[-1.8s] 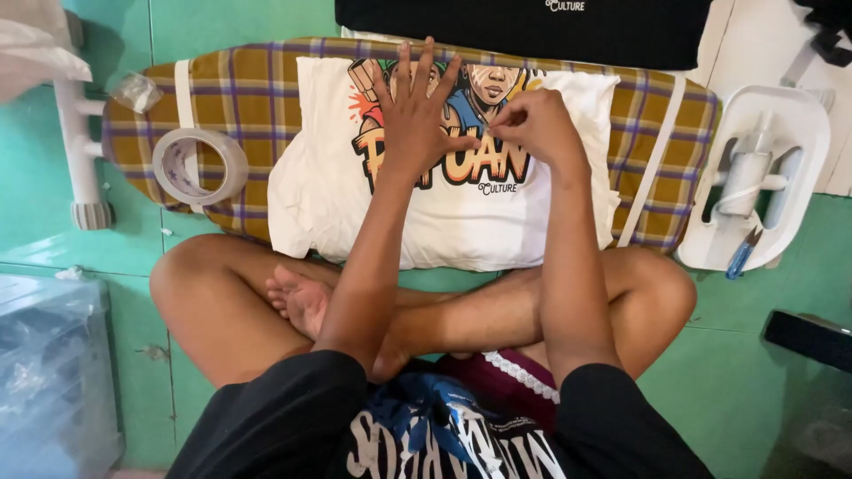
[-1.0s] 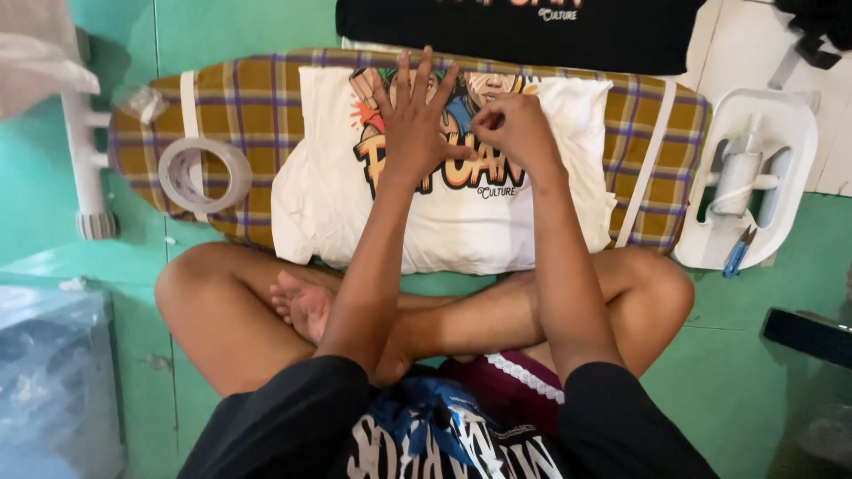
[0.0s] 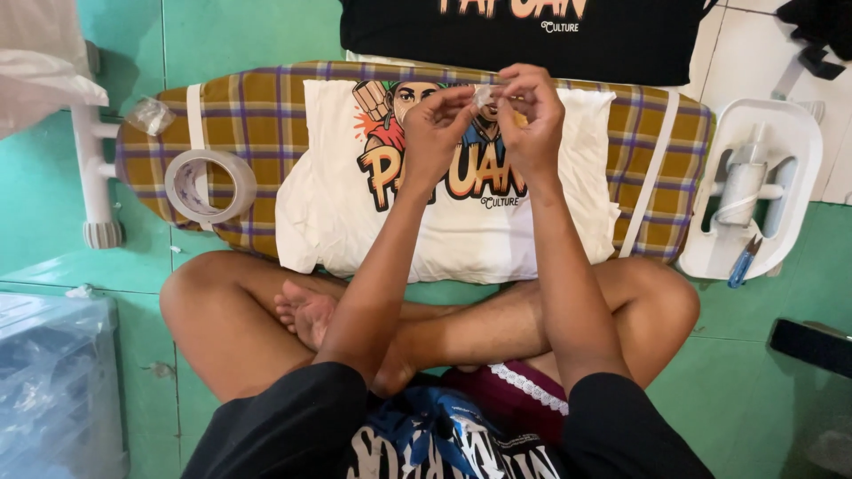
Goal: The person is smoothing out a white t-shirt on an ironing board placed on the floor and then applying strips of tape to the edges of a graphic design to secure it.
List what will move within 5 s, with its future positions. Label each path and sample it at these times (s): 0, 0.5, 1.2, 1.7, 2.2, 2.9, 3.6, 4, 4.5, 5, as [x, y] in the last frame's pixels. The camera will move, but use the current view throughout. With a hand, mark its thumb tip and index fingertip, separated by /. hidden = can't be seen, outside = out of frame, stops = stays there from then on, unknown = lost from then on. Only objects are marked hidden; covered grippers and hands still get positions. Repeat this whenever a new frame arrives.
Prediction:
small piece of clear tape: [483, 96] [473, 94] [472, 90] [461, 104] [468, 102] [446, 134] [453, 121] [441, 136] [446, 136] [472, 120]
left hand: [478, 105]/[478, 90] [476, 127]/[456, 84] [479, 166]/[454, 72] [480, 166]/[450, 71] [447, 161]/[429, 76] [427, 167]/[403, 69] [450, 177]/[433, 78] [449, 173]/[433, 73] [449, 177]/[431, 72] [394, 95]/[374, 62]
right hand: [503, 97]/[504, 95] [485, 101]/[481, 97] [477, 97]/[475, 89] [464, 111]/[460, 109] [470, 105]/[472, 101] [447, 135]/[452, 131] [461, 120]/[460, 122] [446, 132]/[443, 137] [447, 132]/[448, 136] [467, 120]/[475, 107]

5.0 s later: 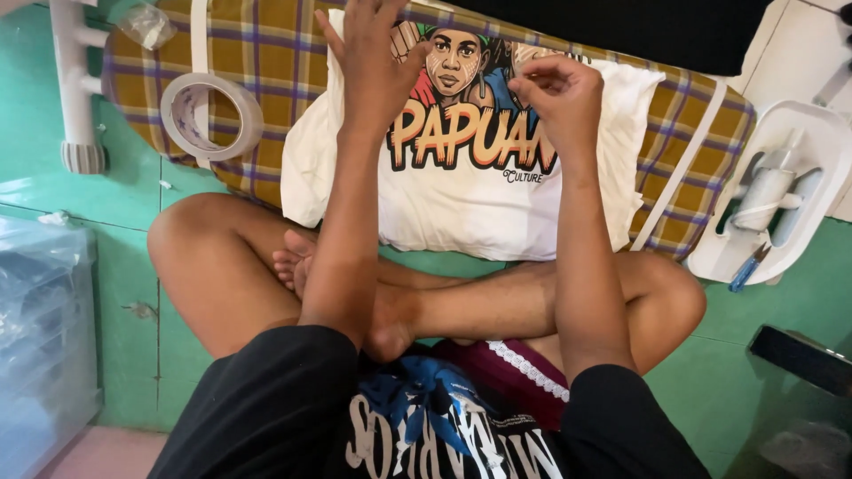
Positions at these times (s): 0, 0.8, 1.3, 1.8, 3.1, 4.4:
small piece of clear tape: [513, 82] [476, 93] [482, 95] [538, 65] [522, 172] hidden
left hand: [430, 41]/outside [449, 117]/[440, 9] [449, 123]/[438, 11] [451, 113]/[441, 13] [531, 197]/[545, 138] [507, 234]/[530, 189]
right hand: [507, 81]/[518, 68] [477, 92]/[476, 87] [481, 91]/[487, 87] [549, 60]/[555, 60] [526, 169]/[534, 173] [611, 132]/[613, 135]

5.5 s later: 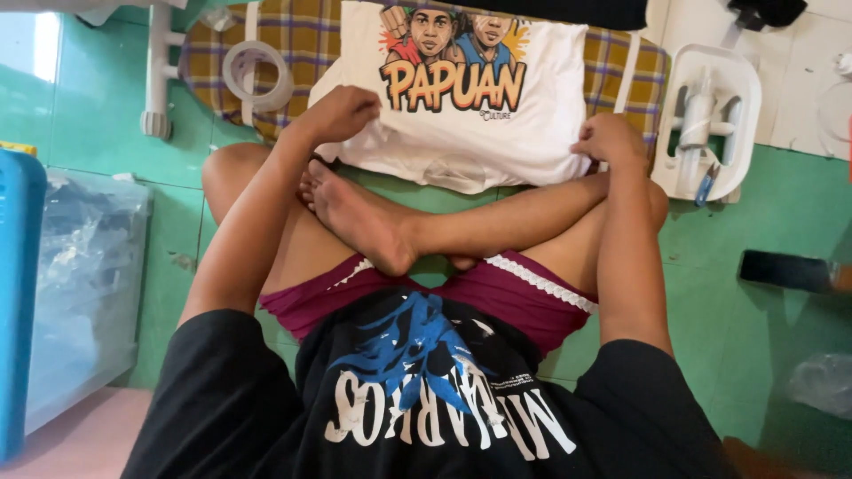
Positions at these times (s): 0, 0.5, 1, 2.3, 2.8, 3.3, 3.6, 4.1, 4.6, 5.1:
white printed t-shirt: [455, 100] [460, 98] [450, 96] [457, 106] [479, 89] [500, 79] [491, 76] [498, 55] [468, 81] [454, 82]
right hand: [570, 147]/[585, 151] [603, 76]/[599, 76] [578, 69]/[593, 61] [576, 115]/[590, 81] [661, 75]/[683, 45] [699, 63]/[722, 29] [696, 51]/[716, 38] [758, 51]/[766, 37] [614, 15]/[619, 9] [491, 38]/outside

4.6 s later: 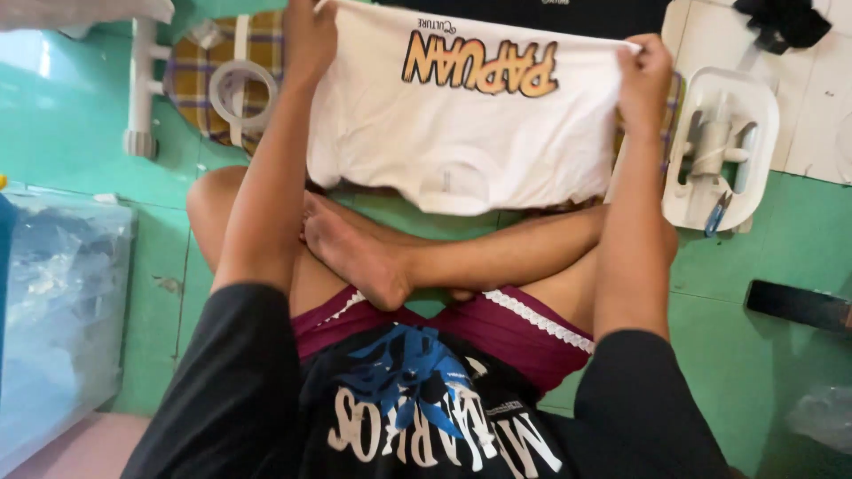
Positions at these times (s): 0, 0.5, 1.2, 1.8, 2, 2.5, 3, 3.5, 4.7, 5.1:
crumpled wad of clear tape: [205, 33] [205, 33] [205, 33] [205, 33] [205, 33] [205, 33] [214, 15] [243, 28] [214, 56] [214, 56]
left hand: outside [437, 69]/[440, 38] [414, 70]/[399, 30] [435, 114]/[426, 67] [422, 104]/[406, 61] [200, 39]/[174, 29] [211, 12]/[202, 6] [247, 30]/[244, 28] [211, 53]/[169, 17] [272, 126]/[207, 96]
right hand: [624, 49]/[629, 44] [494, 69]/[511, 22] [491, 95]/[511, 52] [482, 119]/[492, 75] [506, 114]/[523, 71] [510, 113]/[528, 72] [507, 115]/[527, 73] [518, 120]/[529, 79] [507, 122]/[533, 74] [510, 122]/[533, 73]

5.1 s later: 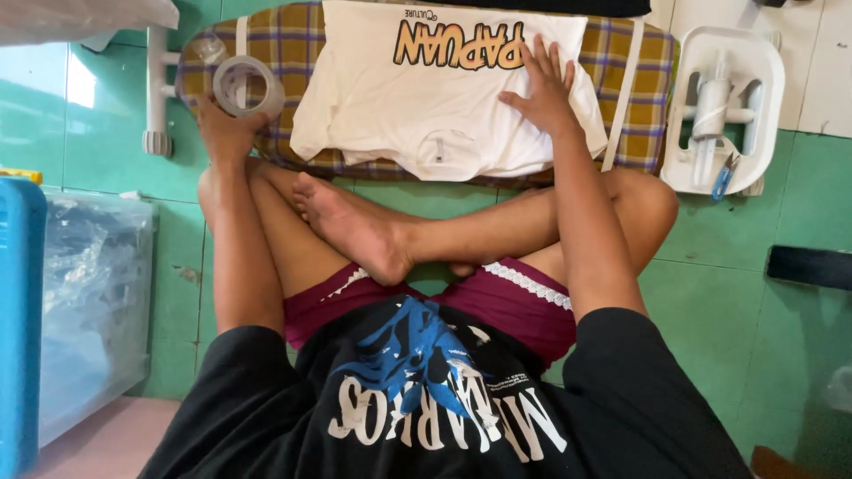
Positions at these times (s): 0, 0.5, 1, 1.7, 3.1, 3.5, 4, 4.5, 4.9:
roll of clear tape: [248, 89] [255, 80] [443, 79] [459, 62] [452, 53] [454, 51] [451, 50] [445, 52] [442, 52]
left hand: [270, 114]/[209, 90] [279, 104]/[220, 66] [438, 116]/[409, 45] [443, 85]/[430, 68] [444, 84]/[435, 67] [444, 79]/[430, 63] [440, 76]/[429, 59] [443, 78]/[433, 77] [444, 78]/[421, 55]
right hand: [499, 93]/[518, 41] [499, 95]/[518, 41] [465, 124]/[489, 39] [451, 99]/[483, 42] [455, 87]/[471, 56] [449, 86]/[469, 65] [447, 86]/[466, 65] stops

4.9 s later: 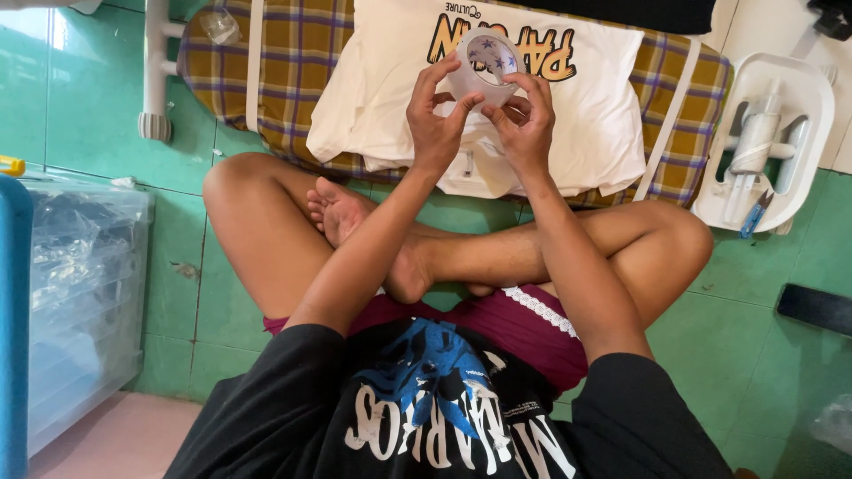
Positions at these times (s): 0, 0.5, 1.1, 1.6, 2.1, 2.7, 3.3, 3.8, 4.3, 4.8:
roll of clear tape: [485, 67] [486, 70] [486, 69] [494, 73] [485, 95] [493, 72] [497, 67] stops
left hand: [482, 94]/[460, 66] [480, 92]/[462, 69] [480, 93]/[458, 70] [460, 81]/[462, 74] [444, 89]/[453, 90] [473, 89]/[459, 67] [472, 90]/[459, 76] [473, 88]/[460, 79] [475, 88]/[460, 78] [473, 90]/[466, 88]

